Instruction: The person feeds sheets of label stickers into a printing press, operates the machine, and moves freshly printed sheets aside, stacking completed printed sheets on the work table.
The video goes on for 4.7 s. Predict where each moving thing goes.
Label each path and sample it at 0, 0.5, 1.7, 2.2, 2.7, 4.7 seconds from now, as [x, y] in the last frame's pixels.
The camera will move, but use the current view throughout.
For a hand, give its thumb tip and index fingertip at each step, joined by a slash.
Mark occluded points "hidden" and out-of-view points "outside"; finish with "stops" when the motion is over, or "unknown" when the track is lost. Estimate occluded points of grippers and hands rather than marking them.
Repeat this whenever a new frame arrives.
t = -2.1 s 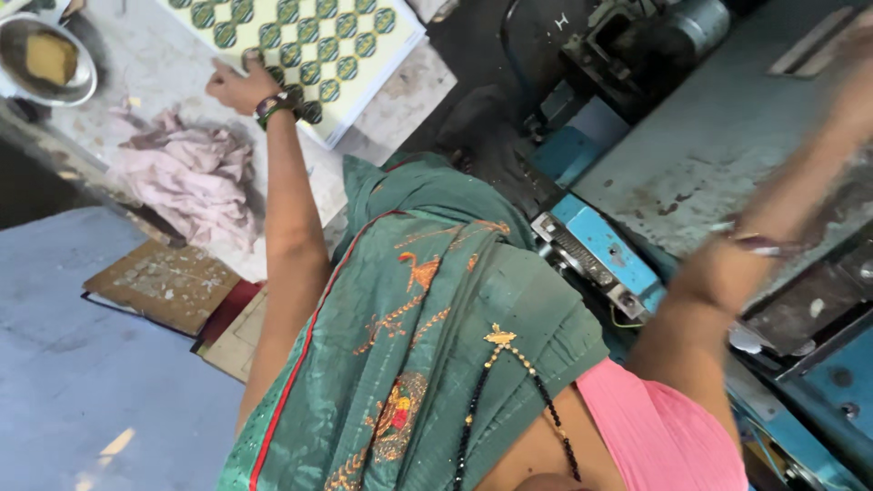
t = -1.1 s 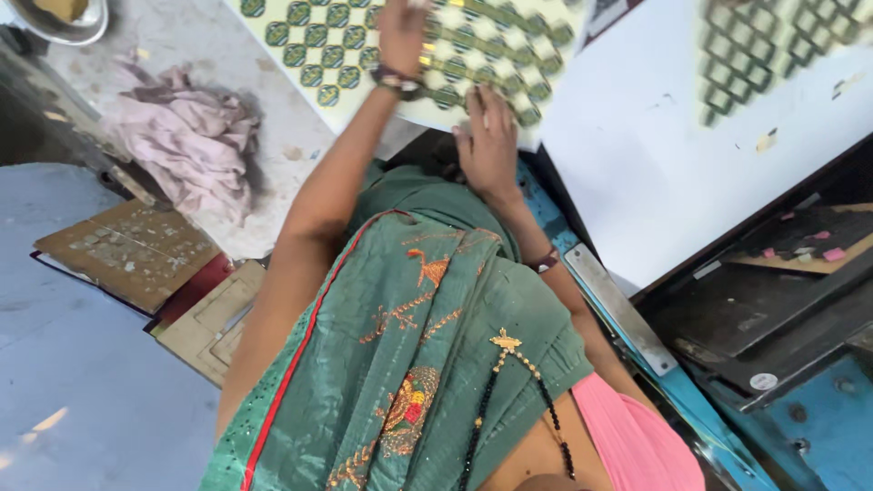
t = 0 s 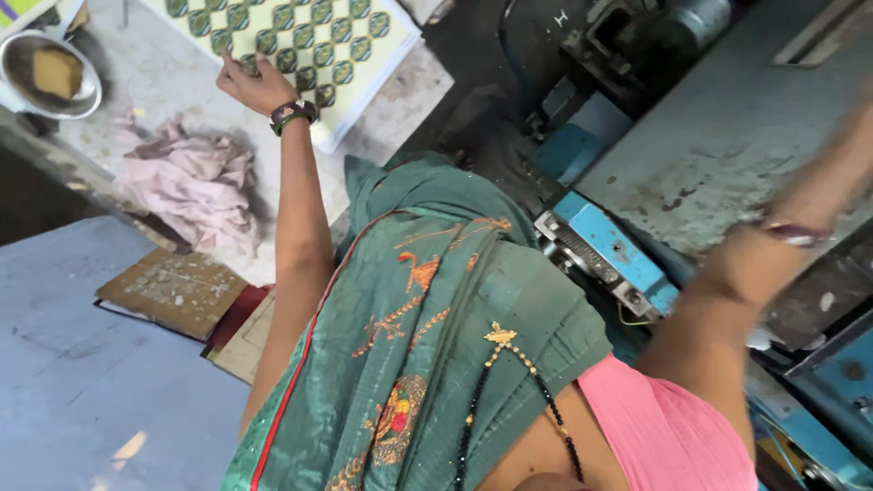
sheet of green label stickers: hidden hidden [296, 59] [295, 49] [286, 34] hidden
left hand: [256, 44]/[216, 32] [482, 56]/[483, 32] [242, 56]/[190, 48] [244, 59]/[196, 54] [493, 60]/[493, 27] [352, 20]/outside

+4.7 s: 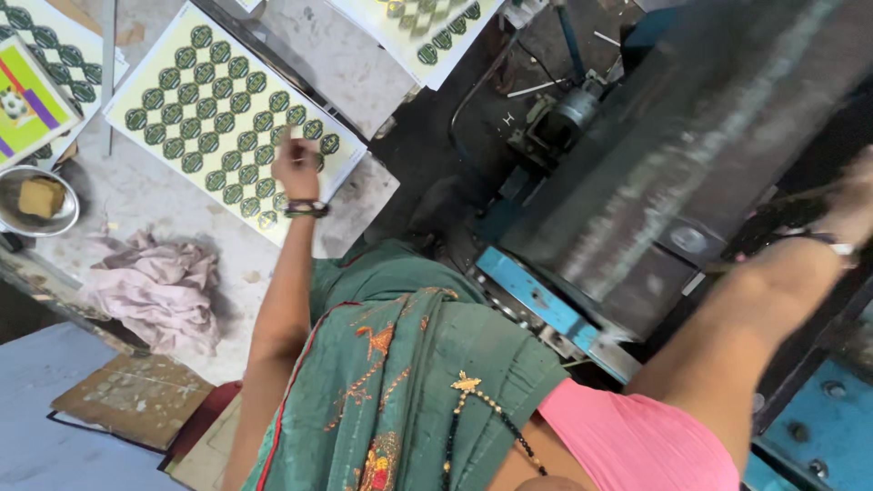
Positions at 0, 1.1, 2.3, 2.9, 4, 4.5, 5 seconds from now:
sheet of green label stickers: hidden [246, 170] [264, 175] hidden hidden hidden hidden
sheet of green label stickers: hidden hidden hidden [274, 169] [238, 157] [238, 157] hidden
sheet of green label stickers: hidden hidden hidden hidden hidden [640, 55] [313, 178]
left hand: [306, 146]/[292, 119] [220, 171]/[164, 166] [421, 156]/[413, 132] [219, 163]/[172, 155] [266, 143]/[240, 127] [438, 143]/[431, 118] [233, 156]/[226, 153]
right hand: [835, 141]/[851, 129] [341, 223]/[340, 213] [691, 132]/[725, 111] [367, 215]/[365, 189] unknown

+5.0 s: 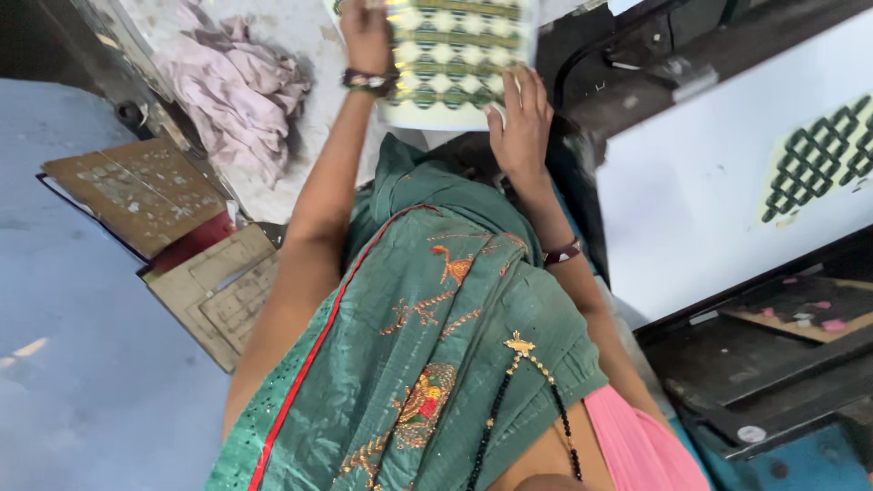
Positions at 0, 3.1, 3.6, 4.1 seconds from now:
stack of green label sheets: hidden outside outside [476, 17]
right hand: [488, 110]/[505, 72] [428, 95]/[447, 90] [431, 84]/[452, 69] [439, 87]/[456, 74]

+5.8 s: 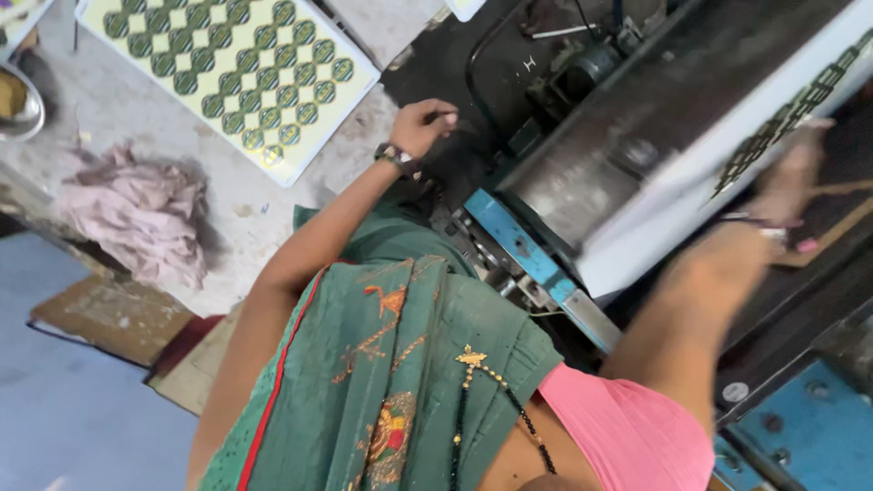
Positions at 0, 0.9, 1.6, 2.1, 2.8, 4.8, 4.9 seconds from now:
sheet of green label stickers: hidden hidden hidden hidden [278, 102] [179, 82] hidden
sheet of green label stickers: hidden hidden hidden hidden hidden [308, 104] [269, 106]
left hand: [457, 113]/[459, 110] [200, 99]/[154, 85] [210, 98]/[162, 85] [297, 67]/[285, 51] [215, 96]/[167, 70] [243, 59]/[193, 44] [223, 73]/[175, 55]
right hand: [761, 110]/[805, 83] [371, 168]/[380, 130] unknown

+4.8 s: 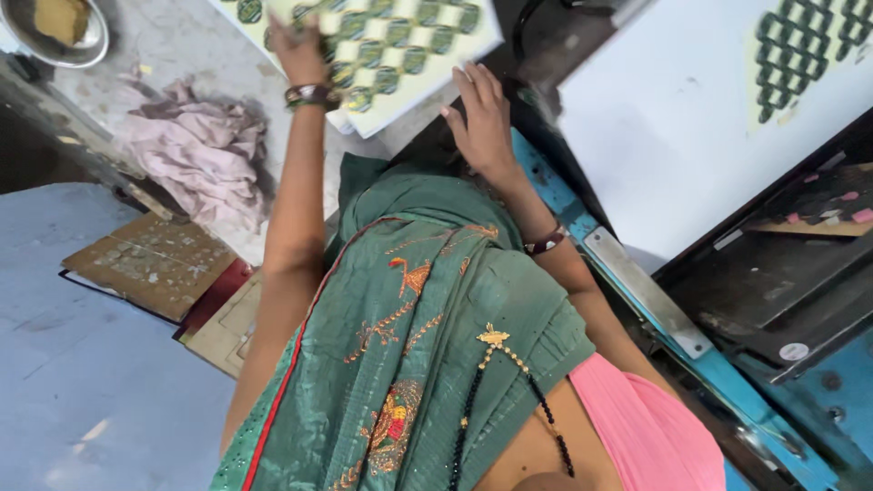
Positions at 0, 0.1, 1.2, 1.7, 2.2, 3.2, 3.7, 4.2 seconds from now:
sheet of green label stickers: [389, 41] [349, 40] [329, 18] [329, 18] hidden hidden hidden hidden
sheet of green label stickers: hidden hidden hidden [796, 6] [386, 39] [317, 16] [296, 31] [296, 31]
left hand: outside [291, 7]/outside [265, 22]/[202, 24] [539, 34]/outside [300, 2]/outside [294, 2]/outside [535, 42]/[541, 11] outside

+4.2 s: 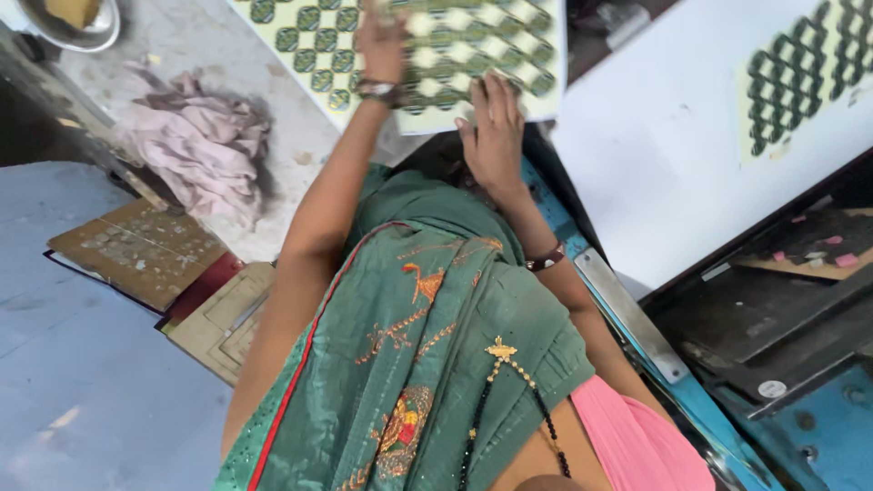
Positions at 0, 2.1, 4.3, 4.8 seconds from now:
sheet of green label stickers: [477, 55] [303, 41] hidden hidden
sheet of green label stickers: hidden [471, 53] [293, 41] hidden
sheet of green label stickers: hidden hidden [457, 61] [354, 46]

